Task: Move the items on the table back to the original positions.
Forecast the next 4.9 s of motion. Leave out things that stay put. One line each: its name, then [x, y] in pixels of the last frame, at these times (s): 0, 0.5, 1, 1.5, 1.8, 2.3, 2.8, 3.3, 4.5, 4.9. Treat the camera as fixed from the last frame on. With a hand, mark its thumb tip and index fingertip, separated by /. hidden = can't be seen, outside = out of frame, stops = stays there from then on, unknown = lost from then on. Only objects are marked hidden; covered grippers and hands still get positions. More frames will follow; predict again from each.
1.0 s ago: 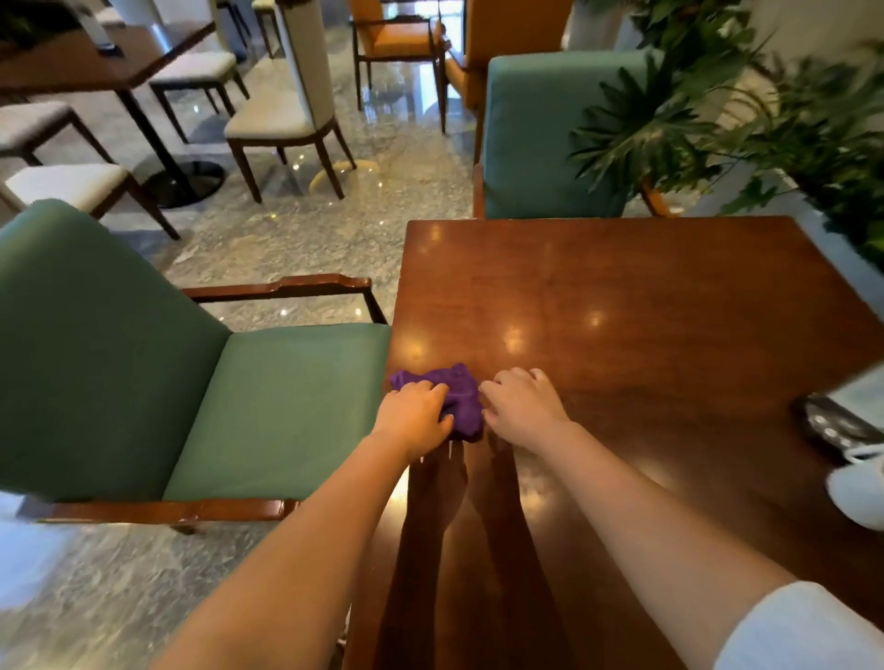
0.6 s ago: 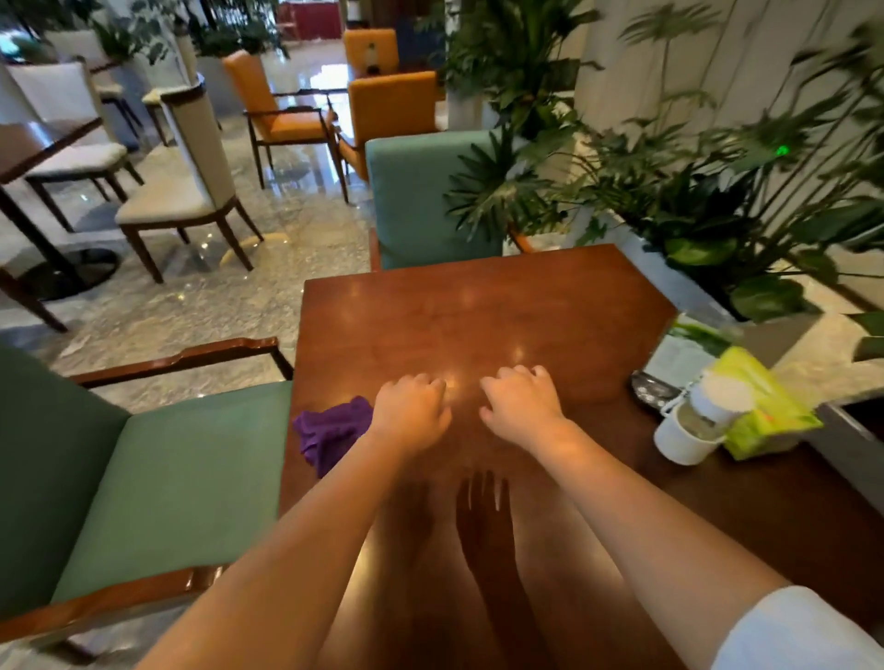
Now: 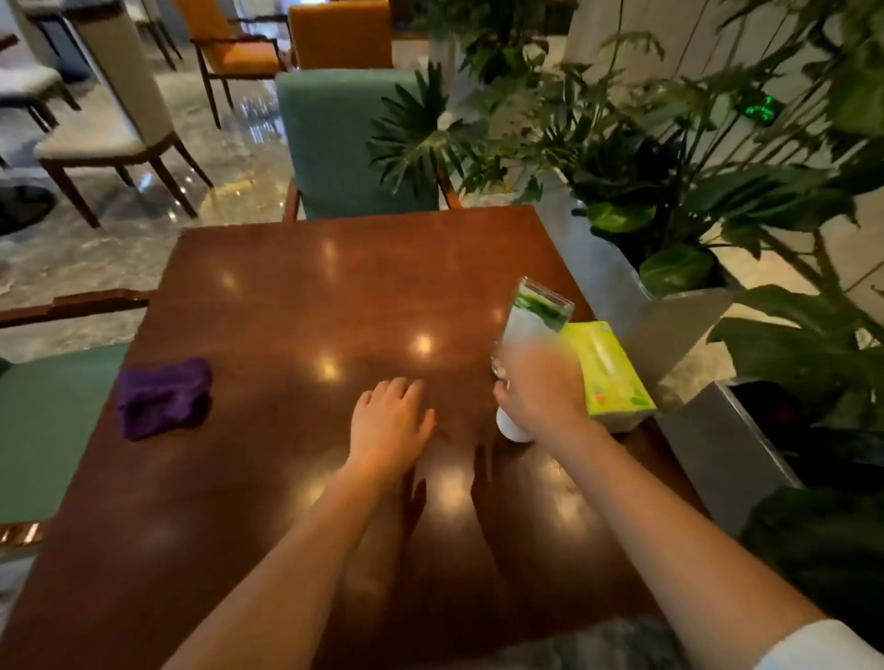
white and clear lidded bottle: [518, 414] [525, 397] [447, 381] [307, 362] [278, 360] [271, 353] stops
acrylic sign stand with black button base: [530, 327] [530, 327] [530, 327] [530, 327] [530, 327] [530, 327] [530, 327] [528, 334] [336, 336] [330, 334]
left hand: [431, 409]/[422, 384] [423, 492]/[405, 447] [418, 502]/[397, 456] [417, 498]/[396, 451] [418, 500]/[396, 455] stops
right hand: [503, 379]/[508, 361] [521, 392]/[522, 350] [439, 378]/[426, 340] [297, 359]/[275, 329] [262, 353]/[241, 325] [253, 355]/[233, 319] [375, 343]/[369, 317] [550, 297]/[549, 279] [334, 291]/[321, 292] [330, 305]/[319, 279]

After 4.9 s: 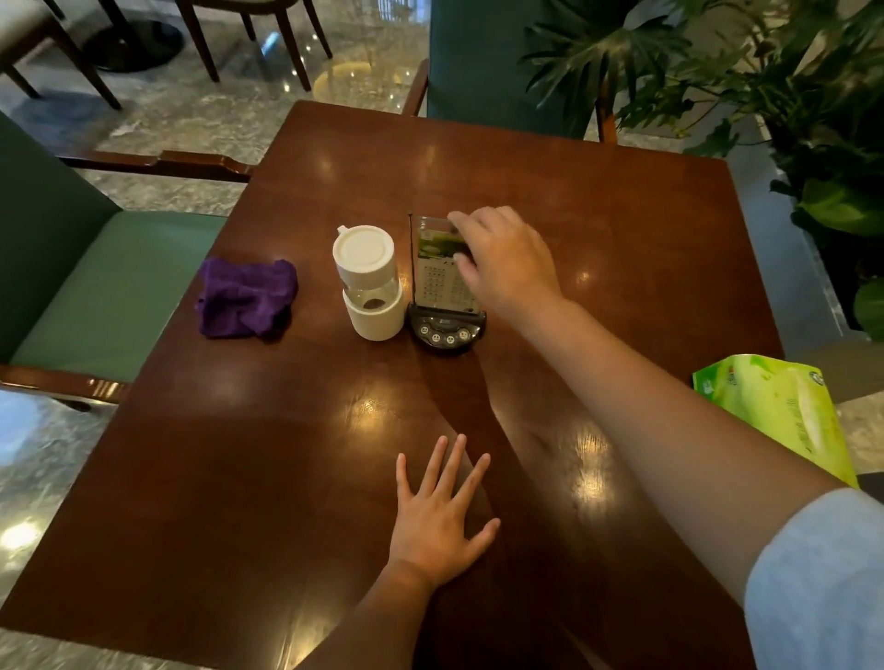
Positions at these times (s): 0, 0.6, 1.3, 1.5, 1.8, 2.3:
yellow-green tissue pack: [780, 412] [783, 441] [619, 433] [585, 420] [573, 397] [559, 346]
right hand: [460, 252]/[454, 212] [694, 416]/[756, 367] [621, 475]/[638, 390] [580, 473]/[585, 385] [571, 440]/[566, 359] [544, 376]/[542, 308]

